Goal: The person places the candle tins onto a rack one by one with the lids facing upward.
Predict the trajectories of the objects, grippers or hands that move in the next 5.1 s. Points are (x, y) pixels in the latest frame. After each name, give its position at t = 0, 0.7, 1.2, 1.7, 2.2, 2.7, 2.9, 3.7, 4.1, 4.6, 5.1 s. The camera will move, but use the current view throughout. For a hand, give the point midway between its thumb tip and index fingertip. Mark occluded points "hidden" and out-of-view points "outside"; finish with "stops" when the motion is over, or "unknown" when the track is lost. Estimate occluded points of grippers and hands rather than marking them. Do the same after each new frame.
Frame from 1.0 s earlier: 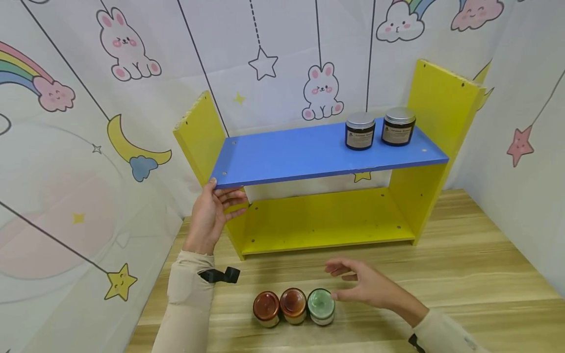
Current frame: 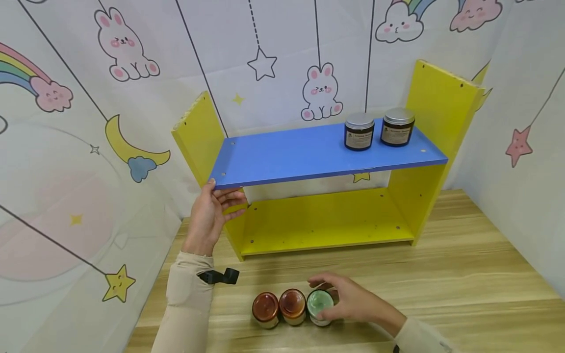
green candle jar with black lid: (320, 308) (321, 307) (321, 307) (321, 306) (324, 305) (326, 303) (328, 303) (335, 303) stops
right hand: (306, 295) (305, 301) (308, 305) (308, 304) (310, 301) (316, 297) (318, 297) (332, 297) (332, 297) (328, 299) (325, 299)

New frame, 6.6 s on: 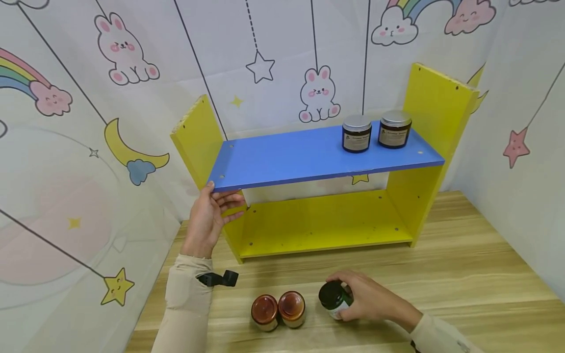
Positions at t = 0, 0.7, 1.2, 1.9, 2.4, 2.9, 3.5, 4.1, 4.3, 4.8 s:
green candle jar with black lid: (335, 299) (336, 303) (335, 304) (335, 305) (336, 303) (338, 295) (338, 283) (336, 272) (336, 268) (336, 252)
right hand: (325, 295) (326, 301) (326, 298) (326, 297) (327, 297) (329, 289) (328, 275) (327, 263) (327, 259) (328, 244)

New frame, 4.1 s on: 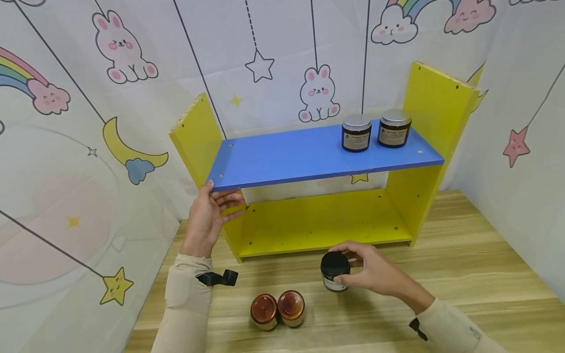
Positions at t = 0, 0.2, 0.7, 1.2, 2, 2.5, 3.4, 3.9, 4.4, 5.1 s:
green candle jar with black lid: (335, 272) (335, 268) (336, 251) (334, 238) (332, 217) (331, 204) (329, 190) (328, 182) (329, 175) (328, 167)
right hand: (326, 263) (326, 258) (328, 243) (325, 230) (325, 209) (323, 197) (322, 182) (321, 173) (322, 166) (321, 159)

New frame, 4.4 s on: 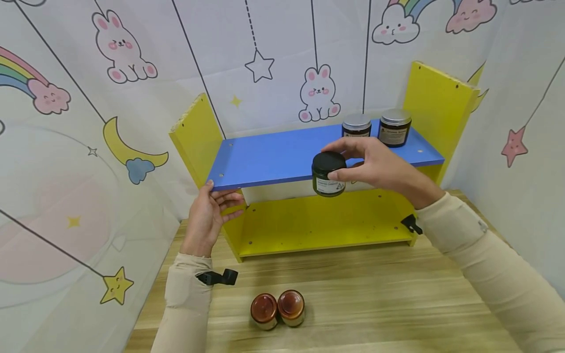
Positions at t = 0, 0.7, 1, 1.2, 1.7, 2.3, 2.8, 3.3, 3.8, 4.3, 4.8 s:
green candle jar with black lid: (328, 175) (327, 167) (327, 165) (327, 164) (326, 160) (324, 153) (322, 147) (321, 140) stops
right hand: (321, 166) (321, 159) (318, 156) (317, 154) (314, 152) (311, 144) (309, 138) (310, 132) (307, 129) (313, 109) (325, 107)

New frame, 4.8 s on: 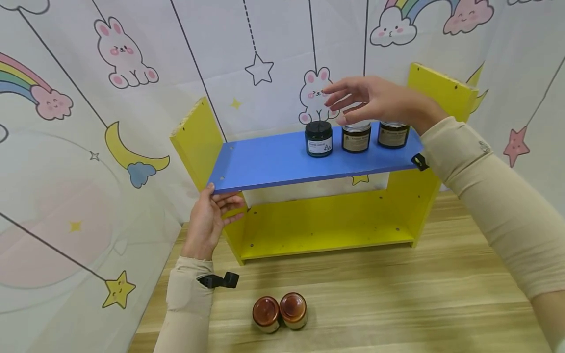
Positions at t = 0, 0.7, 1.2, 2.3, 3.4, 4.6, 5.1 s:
right hand: (324, 109) (335, 128) (340, 148) (329, 203) (320, 242) (306, 273) (303, 279)

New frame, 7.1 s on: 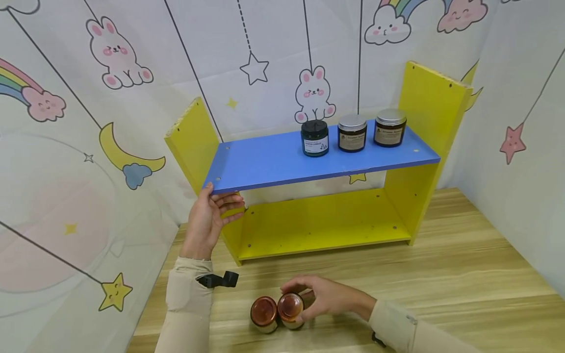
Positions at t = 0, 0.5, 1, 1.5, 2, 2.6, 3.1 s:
amber candle jar: (290, 310) (291, 311) (291, 311) (295, 310) (299, 309) (304, 308) (310, 310)
right hand: (285, 300) (283, 304) (282, 307) (286, 305) (292, 305) (302, 304) (306, 306)

